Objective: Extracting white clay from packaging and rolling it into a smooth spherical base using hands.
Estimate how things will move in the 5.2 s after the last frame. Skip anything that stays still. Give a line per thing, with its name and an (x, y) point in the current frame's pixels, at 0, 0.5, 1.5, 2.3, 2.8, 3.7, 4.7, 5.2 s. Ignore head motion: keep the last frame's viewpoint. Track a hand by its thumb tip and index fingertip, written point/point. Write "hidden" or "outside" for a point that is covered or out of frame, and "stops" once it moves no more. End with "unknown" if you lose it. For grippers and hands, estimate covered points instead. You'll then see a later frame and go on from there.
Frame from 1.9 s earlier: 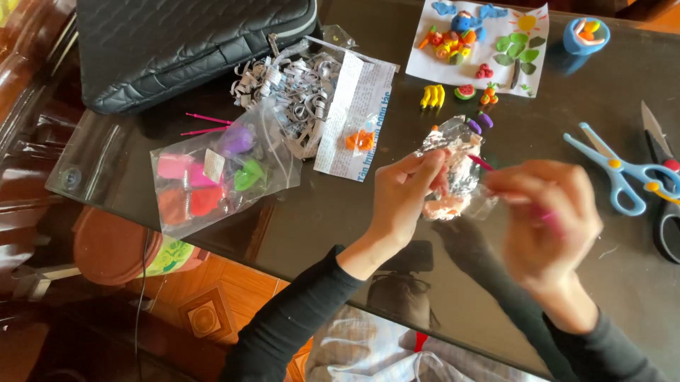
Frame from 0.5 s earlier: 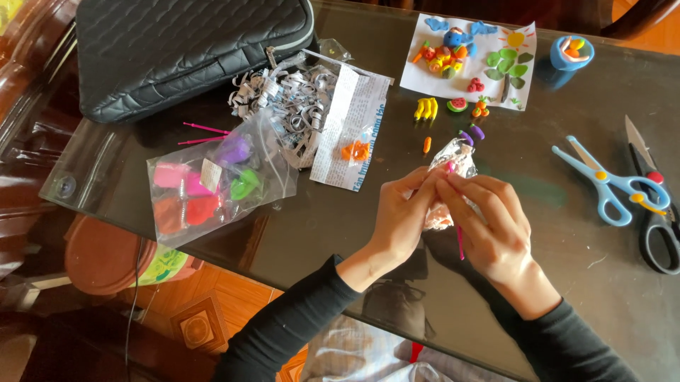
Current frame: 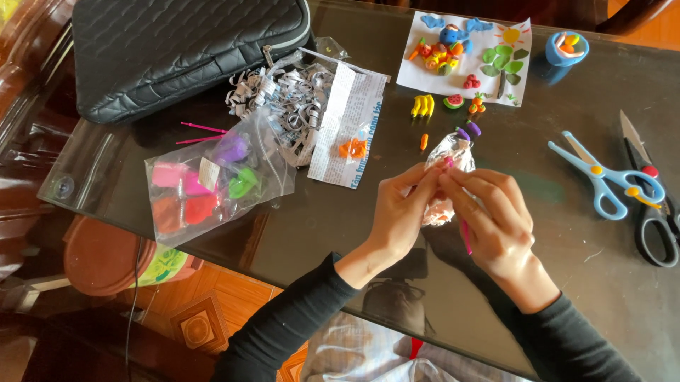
pink sculpting tool: (460, 210) (467, 210) (472, 209) (476, 224) (476, 221) (491, 212) (477, 215) (468, 209)
clear plastic wrapper: (450, 161) (455, 162) (454, 164) (470, 163) (472, 161) (482, 156) (470, 164) (471, 155)
left hand: (445, 166)/(460, 183) (452, 169)/(467, 191) (449, 172)/(467, 178) (442, 165)/(467, 175) (442, 172)/(469, 175) (447, 179)/(467, 167) (446, 179)/(429, 192) (452, 180)/(435, 190)
right hand: (453, 191)/(440, 181) (460, 188)/(450, 180) (466, 191)/(455, 187) (458, 199)/(448, 197) (464, 202)/(452, 198) (479, 185)/(467, 183) (469, 197)/(457, 191) (470, 192)/(447, 186)

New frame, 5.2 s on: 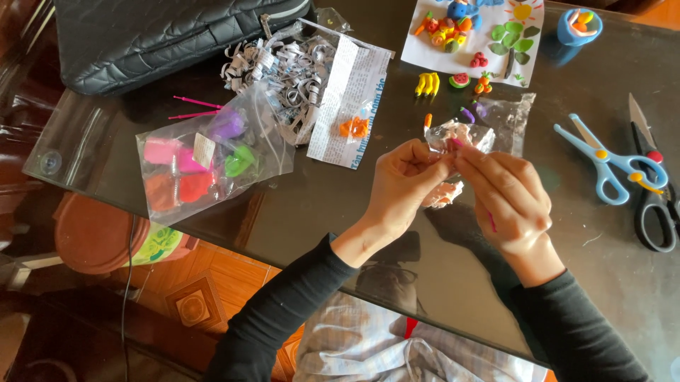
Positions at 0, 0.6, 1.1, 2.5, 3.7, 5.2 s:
pink sculpting tool: (476, 189) (494, 193) (481, 186) (480, 196) (490, 190) (483, 192)
left hand: (458, 159)/(439, 170) (458, 157)/(460, 142) (449, 152)/(468, 155) (433, 145)/(454, 131) (433, 147)/(459, 134) (434, 139)/(457, 121)
right hand: (479, 171)/(455, 164) (473, 163)/(468, 165) (472, 161)/(461, 160) (470, 174)/(459, 169) (483, 163)/(470, 163) (471, 180)/(459, 174)

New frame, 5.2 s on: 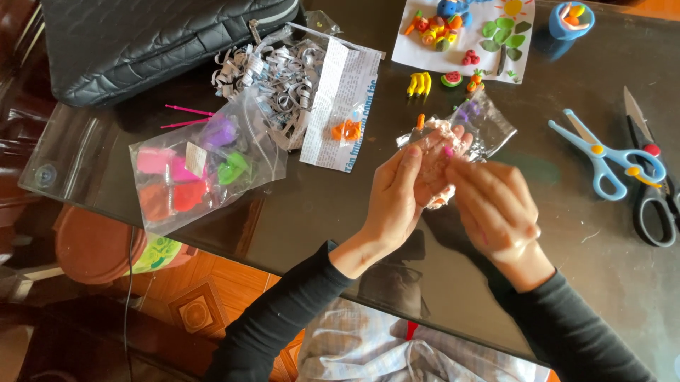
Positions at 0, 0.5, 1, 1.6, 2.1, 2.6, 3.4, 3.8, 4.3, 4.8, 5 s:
pink sculpting tool: (472, 196) (479, 206) (479, 197) (478, 195) (489, 195) (501, 205) (506, 212) (503, 216) (515, 217) (518, 214) (519, 212)
clear plastic wrapper: (462, 133) (461, 134) (462, 131) (470, 137) (461, 140) (474, 145) (470, 167) (468, 167) (470, 171) (458, 181) (458, 184)
left hand: (422, 143)/(445, 123) (416, 147)/(443, 124) (416, 147)/(442, 128) (459, 166)/(454, 127) (445, 160)/(455, 147) (448, 166)/(462, 150) (453, 184)/(466, 173) (452, 186)/(466, 170) (459, 187)/(468, 168) (457, 195)/(473, 174) (457, 197)/(477, 176)
right hand: (459, 184)/(447, 178) (462, 194)/(453, 183) (467, 176)/(457, 169) (468, 169)/(458, 172) (477, 173)/(464, 170) (493, 184)/(476, 184) (481, 196)/(475, 191) (475, 202)/(471, 197) (486, 192)/(483, 201) (491, 190)/(484, 203) (489, 185)/(486, 196)

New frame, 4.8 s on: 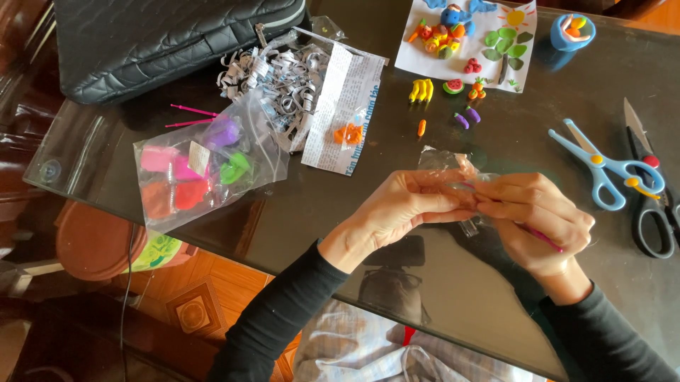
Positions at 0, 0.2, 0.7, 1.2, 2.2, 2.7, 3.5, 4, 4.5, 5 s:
pink sculpting tool: (515, 220) (517, 218) (498, 222) (498, 231) (512, 226) (505, 227) (504, 226) (478, 249) (484, 256) (470, 231)
clear plastic wrapper: (457, 186) (457, 189) (451, 188) (452, 191) (457, 195) (457, 197) (458, 202) (440, 235) (443, 235) (436, 231)
left hand: (456, 200)/(472, 179) (455, 202)/(476, 182) (460, 194)/(478, 185) (461, 198)/(477, 188) (462, 201)/(477, 192) (462, 199)/(478, 183) (464, 208)/(481, 179) (443, 241)/(456, 213) (447, 238)/(455, 223) (436, 230)/(446, 216)
right hand: (489, 196)/(482, 208) (487, 191)/(484, 201) (472, 202)/(479, 215) (471, 200)/(494, 226) (475, 200)/(488, 215) (478, 204)/(487, 218) (478, 201)/(492, 220) (451, 218)/(460, 234) (455, 230)/(463, 244) (443, 215)/(455, 222)

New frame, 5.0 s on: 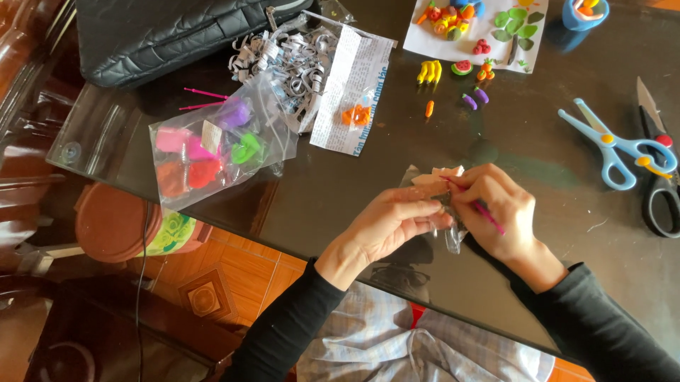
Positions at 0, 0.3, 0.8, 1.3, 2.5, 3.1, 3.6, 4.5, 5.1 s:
pink sculpting tool: (475, 205) (493, 191) (481, 211) (468, 220) (444, 218) (488, 175) (565, 134) (523, 153) (523, 153)
clear plastic wrapper: (441, 206) (437, 210) (454, 219) (449, 221) (441, 223) (433, 217) (399, 144) hidden hidden
lump of off-white clay: (439, 177) (439, 177) (439, 177) (439, 177) (439, 177) (439, 177) (439, 177) (438, 168) (443, 155)
left hand: (441, 204)/(451, 192) (433, 208)/(443, 196) (456, 222)/(462, 181) (455, 227)/(461, 177) (449, 228)/(457, 186) (429, 223)/(438, 219) (391, 150)/(403, 141) (422, 178)/(404, 176) (449, 139)/(445, 138)
right hand: (448, 189)/(460, 196) (464, 177)/(479, 186) (452, 203)/(461, 210) (451, 207)/(453, 215) (437, 211)/(443, 214) (470, 168)/(493, 183) (529, 148)/(529, 141) (454, 181)/(457, 144) (428, 189)/(448, 130)

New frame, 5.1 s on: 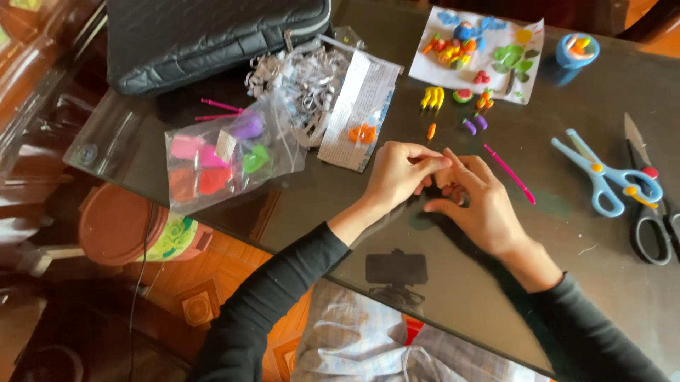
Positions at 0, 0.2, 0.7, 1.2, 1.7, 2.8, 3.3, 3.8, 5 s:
lump of off-white clay: (443, 175) (465, 163) (457, 164) (457, 150) (457, 138) (454, 140) (462, 157) (481, 150) (469, 170)
left hand: (449, 161)/(445, 159) (477, 155)/(466, 145) (460, 149)/(463, 145) (446, 137)/(446, 134) (459, 143)/(459, 131) (470, 147)/(459, 139) (459, 159)/(465, 155) (461, 149)/(467, 140) (463, 163)/(475, 166)
right hand: (428, 206)/(448, 152) (461, 165)/(467, 164) (456, 170)/(449, 177) (474, 145)/(472, 151) (494, 146)/(478, 143) (473, 159)/(463, 140) (470, 154)/(471, 153) (503, 143)/(496, 148) (491, 167)/(470, 165)

